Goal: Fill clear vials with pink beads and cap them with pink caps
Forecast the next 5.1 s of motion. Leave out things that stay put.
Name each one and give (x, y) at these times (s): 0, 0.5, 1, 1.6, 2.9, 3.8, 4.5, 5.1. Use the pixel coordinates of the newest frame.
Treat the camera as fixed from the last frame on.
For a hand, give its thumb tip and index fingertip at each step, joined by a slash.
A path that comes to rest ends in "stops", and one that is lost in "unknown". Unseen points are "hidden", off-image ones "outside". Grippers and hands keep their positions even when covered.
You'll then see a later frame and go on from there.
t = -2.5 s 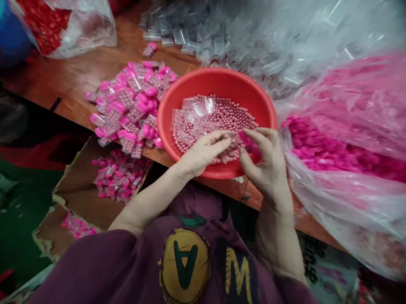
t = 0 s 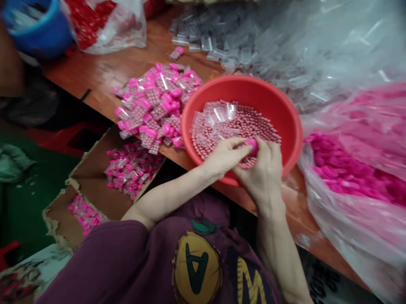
clear vial of pink beads: (246, 155) (251, 146) hidden hidden hidden hidden hidden hidden
pink cap: (251, 145) (254, 133) hidden hidden hidden hidden hidden hidden
clear vial of pink beads: hidden hidden hidden hidden (270, 144) (251, 154) (248, 155) (245, 142)
left hand: (266, 143)/(258, 145) (273, 140)/(265, 131) (194, 97)/(194, 73) (230, 112)/(231, 106) (263, 156)/(268, 152) (253, 147)/(252, 160) (251, 149)/(247, 157) (256, 132)/(249, 144)
right hand: (231, 156)/(251, 135) (229, 162)/(270, 127) (240, 155)/(240, 149) (307, 189)/(301, 182) (314, 178)/(307, 169) (258, 162)/(263, 154) (270, 159)/(267, 154) (325, 161)/(330, 174)

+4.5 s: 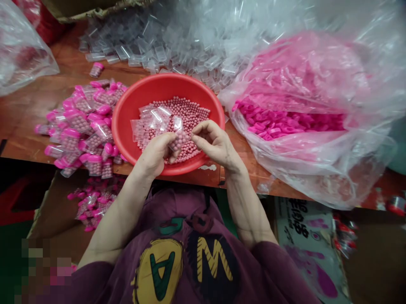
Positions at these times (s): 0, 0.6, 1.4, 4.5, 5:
clear vial of pink beads: (179, 141) (170, 132) (167, 130) hidden (173, 134)
pink cap: hidden (251, 128) (176, 121) (163, 131) (174, 128)
left hand: (179, 135)/(179, 143) (172, 120)/(176, 132) (176, 119)/(183, 139) unknown
right hand: (189, 138)/(194, 134) (253, 119)/(260, 128) (185, 132)/(183, 120) (169, 153)/(168, 140) (177, 145)/(176, 125)

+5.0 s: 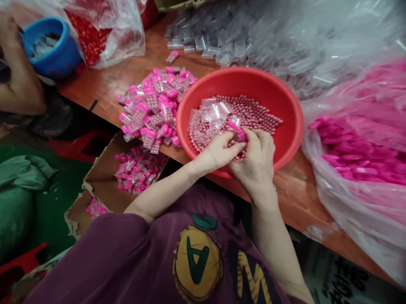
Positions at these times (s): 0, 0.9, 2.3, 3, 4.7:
clear vial of pink beads: (233, 137) (247, 157) (243, 144) hidden hidden
pink cap: (238, 131) (259, 152) (248, 134) (238, 143) hidden
left hand: (249, 143)/(245, 143) (274, 152)/(256, 161) (249, 136)/(254, 142) (262, 157)/(246, 157) unknown
right hand: (232, 149)/(242, 128) (282, 134)/(258, 116) (233, 149)/(249, 124) (223, 156)/(233, 147) unknown

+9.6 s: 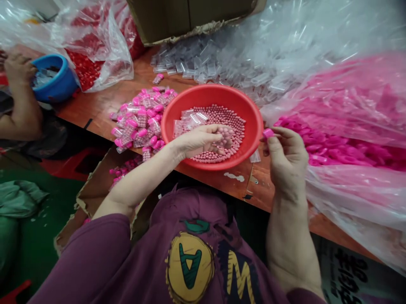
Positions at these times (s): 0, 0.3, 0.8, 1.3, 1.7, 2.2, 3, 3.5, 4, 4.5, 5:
clear vial of pink beads: (223, 137) (220, 143) (218, 145) (218, 140) (219, 141) (218, 140) (218, 144) (217, 143) (216, 141) (209, 134) hidden
pink cap: (268, 133) (230, 135) (224, 142) (229, 132) (222, 132) (221, 131) (222, 137) (222, 136) (224, 136) (215, 128) hidden
left hand: (226, 138)/(231, 133) (220, 142)/(228, 136) (217, 142)/(225, 139) (218, 141)/(224, 135) (224, 136)/(227, 135) (223, 136)/(225, 134) (225, 136)/(225, 136) (225, 137)/(225, 136) (226, 143)/(229, 138) (212, 132)/(212, 123) (193, 117)/(199, 117)
right hand: (267, 136)/(268, 129) (234, 138)/(231, 131) (227, 144)/(225, 141) (231, 134)/(229, 130) (226, 133)/(224, 131) (225, 135)/(221, 133) (229, 142)/(234, 124) (210, 153)/(223, 126) (214, 148)/(220, 131) (206, 150)/(224, 120) (217, 138)/(216, 133)

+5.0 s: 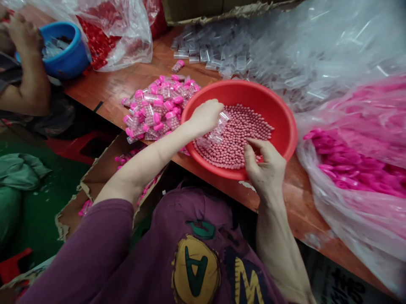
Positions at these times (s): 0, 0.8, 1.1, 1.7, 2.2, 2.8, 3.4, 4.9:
clear vial of pink beads: (223, 117) (252, 136) (257, 137) (250, 135) (257, 144) (251, 144) (244, 151) (247, 152)
pink cap: hidden hidden hidden hidden (325, 168) (350, 164) (262, 143) (255, 144)
left hand: (216, 116)/(221, 116) (248, 142)/(258, 128) (253, 144)/(257, 132) (235, 136)/(239, 133) (252, 151)/(254, 151) (254, 146)/(263, 140) (254, 140)/(252, 149) (258, 149)/(254, 149)
right hand: (245, 146)/(243, 139) (254, 148)/(260, 129) (265, 145)/(261, 137) (266, 146)/(272, 134) (332, 175)/(325, 171) (310, 147)/(305, 141) (263, 148)/(269, 142) (263, 150)/(258, 143)

